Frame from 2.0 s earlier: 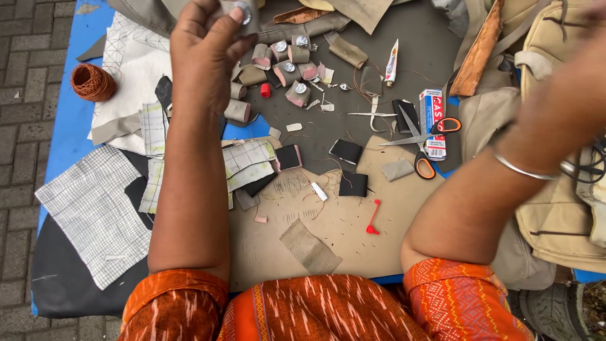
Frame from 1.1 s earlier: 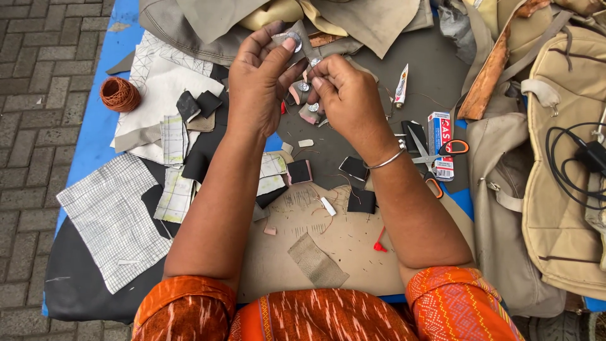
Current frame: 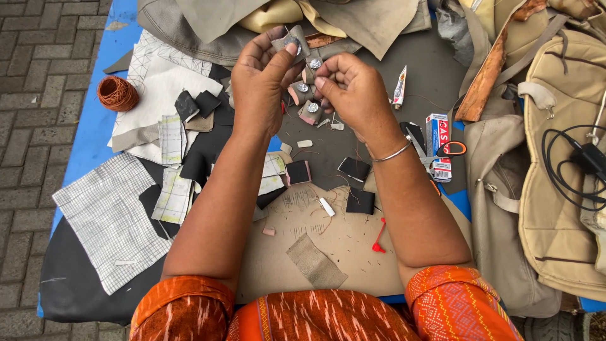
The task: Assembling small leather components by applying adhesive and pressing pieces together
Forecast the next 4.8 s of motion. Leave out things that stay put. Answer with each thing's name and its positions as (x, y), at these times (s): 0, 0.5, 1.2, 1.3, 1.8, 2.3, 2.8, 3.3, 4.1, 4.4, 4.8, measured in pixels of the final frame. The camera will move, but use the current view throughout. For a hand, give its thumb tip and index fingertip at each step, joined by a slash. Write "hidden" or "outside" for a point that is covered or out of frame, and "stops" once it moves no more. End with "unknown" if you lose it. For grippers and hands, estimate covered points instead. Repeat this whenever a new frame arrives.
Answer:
grey leather loop with metal snap: (292, 45) (297, 58) (305, 64) (303, 67) (327, 91) (330, 97) (322, 95) (310, 91) (371, 148) (382, 161) (360, 157)
long sewing needle with brown thread: (299, 49) (301, 50) (309, 55) (305, 56) (346, 62) (371, 36) (417, 17) hidden hidden hidden hidden
left hand: (292, 47)/(282, 31) (299, 57)/(288, 38) (308, 63)/(299, 47) (307, 65)/(296, 48) (334, 96)/(322, 67) (334, 99)/(323, 72) (326, 99)/(319, 71) (312, 99)/(314, 59) (370, 156)/(389, 131) (379, 171)/(400, 144) (358, 165)/(377, 146)
right hand: (318, 81)/(319, 77) (316, 83)/(316, 81) (312, 90)/(315, 96) (314, 89)/(321, 91) (341, 65)/(347, 61) (358, 54)/(360, 52) (406, 29)/(410, 30) (485, 38)/(506, 33) (424, 25)/(434, 30) (416, 29)/(424, 37) (448, 23)/(452, 35)

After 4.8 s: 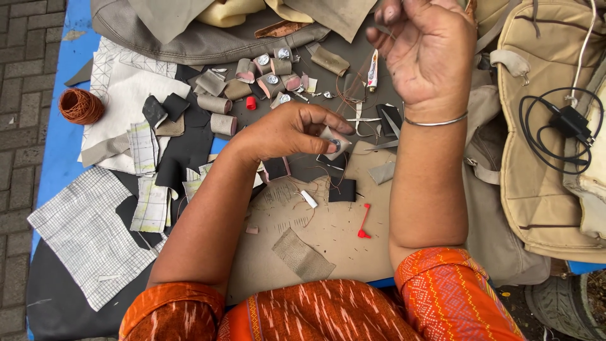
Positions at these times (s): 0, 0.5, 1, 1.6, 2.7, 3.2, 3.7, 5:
grey leather loop with metal snap: (334, 144) (306, 109) (246, 37) (249, 34) (269, 48) (286, 71) (295, 76) (236, 38)
long sewing needle with brown thread: hidden hidden hidden (266, 55) (268, 34) (297, 54) (315, 32) hidden
left hand: (333, 152)/(350, 131) (307, 128)/(316, 104) (243, 37)/(226, 19) (247, 35)/(229, 19) (267, 47)/(245, 29) (297, 72)/(273, 43) (301, 78)/(280, 43) (235, 38)/(212, 20)
right hand: outside/(409, 6) outside/(513, 3) (296, 51)/(293, 47) (276, 68)/(276, 72) (281, 67)/(288, 67) (295, 53)/(298, 49) (305, 52)/(308, 49) outside

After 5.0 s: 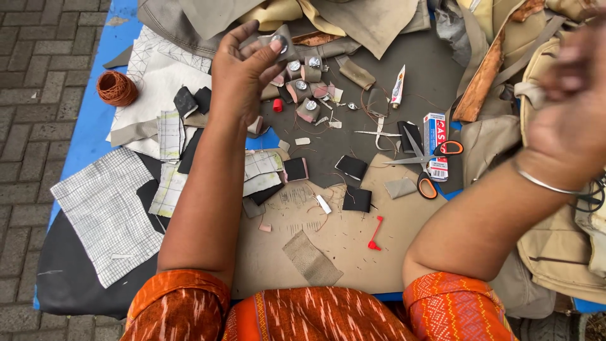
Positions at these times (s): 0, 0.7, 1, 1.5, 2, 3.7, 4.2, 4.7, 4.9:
grey leather loop with metal snap: (277, 45) (293, 50) (302, 63) (295, 63) (310, 83) (294, 87) (318, 109) (309, 110) (309, 110)
long sewing needle with brown thread: hidden (307, 69) (310, 69) (301, 61) (321, 85) hidden hidden hidden hidden
left hand: (278, 45)/(256, 25) (291, 50)/(273, 36) (302, 62)/(285, 50) (297, 63)/(276, 48) (322, 90)/(301, 58) (304, 91)/(293, 68) (326, 113)/(331, 91) (314, 116)/(315, 87) (305, 122)/(313, 95)
right hand: (595, 32)/(592, 19) (319, 80)/(312, 81) (311, 81)/(311, 85) (314, 82)/(314, 82) (319, 74)/(321, 73) unknown

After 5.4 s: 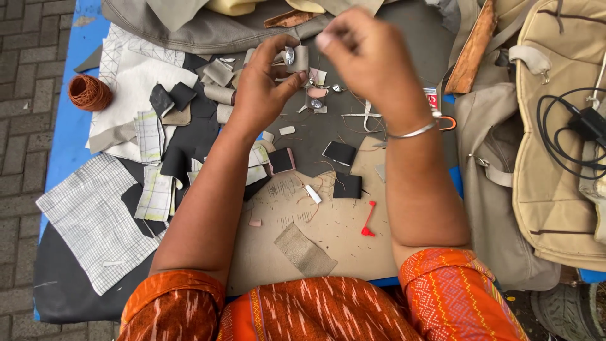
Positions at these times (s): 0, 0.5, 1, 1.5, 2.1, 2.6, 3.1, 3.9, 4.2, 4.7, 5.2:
grey leather loop with metal snap: (287, 59) (286, 49) (281, 44) (282, 48) (278, 45) (273, 41) (275, 43) (281, 50) (275, 60) (269, 60) (265, 54)
long sewing needle with brown thread: hidden (300, 40) (299, 54) (294, 58) (289, 53) (280, 43) (280, 40) (281, 50) (282, 65) (279, 68) (269, 53)
left hand: (304, 77)/(296, 47) (288, 52)/(281, 21) (286, 51)/(276, 28) (284, 54)/(276, 34) (281, 48)/(273, 33) (275, 42)/(268, 30) (280, 45)/(271, 34) (284, 54)/(275, 44) (283, 60)/(274, 52) (279, 62)/(268, 52) (274, 56)/(265, 47)
right hand: (323, 40)/(328, 37) (323, 54)/(309, 52) (306, 67)/(302, 72) (300, 68)/(304, 78) (298, 67)/(300, 76) (293, 72)/(295, 67) (294, 66)/(297, 62) (294, 73)/(298, 71) (291, 81)/(293, 78) (288, 81)/(287, 79) (292, 78)/(292, 77)

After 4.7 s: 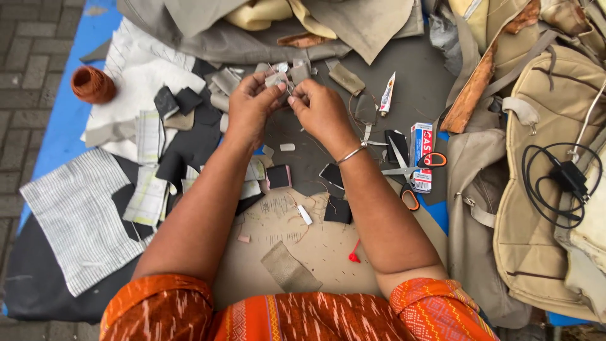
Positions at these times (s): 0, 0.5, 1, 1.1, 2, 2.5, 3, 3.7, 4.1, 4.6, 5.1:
grey leather loop with metal snap: (277, 81) (275, 75) (281, 82) (282, 79) (290, 86) (288, 86) (287, 86) (289, 88) (279, 78) (285, 84) (293, 91)
long sewing needle with brown thread: (286, 89) (279, 74) (288, 78) (289, 76) (296, 83) (299, 108) (300, 107) (300, 102) (293, 98) (296, 94) (301, 80)
left hand: (288, 84)/(278, 73) (283, 78)/(275, 67) (290, 81)/(284, 72) (288, 81)/(284, 70) (295, 91)/(290, 79) (294, 90)/(285, 82) (297, 87)/(286, 84) (295, 87)/(289, 84) (284, 81)/(277, 75) (291, 86)/(284, 83) (299, 95)/(290, 88)
right hand: (293, 103)/(293, 101) (298, 101)/(298, 100) (292, 104)/(295, 105) (293, 102)/(302, 107) (300, 109)/(302, 114) (304, 125)/(307, 131) (304, 122)/(306, 126) (303, 114)/(308, 119) (298, 114)/(306, 121) (302, 113)/(307, 120) (302, 105)/(309, 118)

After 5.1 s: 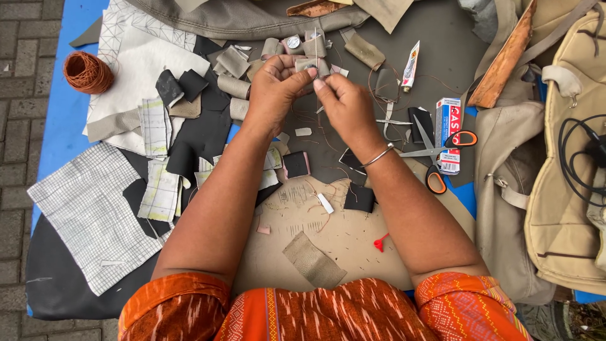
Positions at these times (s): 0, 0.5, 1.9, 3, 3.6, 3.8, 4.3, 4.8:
grey leather loop with metal snap: (308, 68) (320, 83) (309, 63) (316, 67) (302, 59) (305, 63) (305, 66) (322, 89)
long sewing needle with brown thread: (316, 55) (335, 70) (327, 76) (325, 76) (319, 80) (319, 78) (315, 78) (346, 67)
left hand: (314, 72)/(304, 64) (326, 91)/(321, 77) (308, 66)/(307, 44) (318, 73)/(314, 60) (302, 61)/(298, 46) (308, 66)/(303, 55) (310, 72)/(304, 58) (321, 92)/(323, 80)
right hand: (318, 84)/(326, 98) (333, 72)/(338, 70) (338, 74)/(333, 70) (327, 80)/(331, 83) (328, 83)/(326, 80) (328, 82)/(327, 81) (336, 71)/(338, 65) (347, 65)/(349, 59)

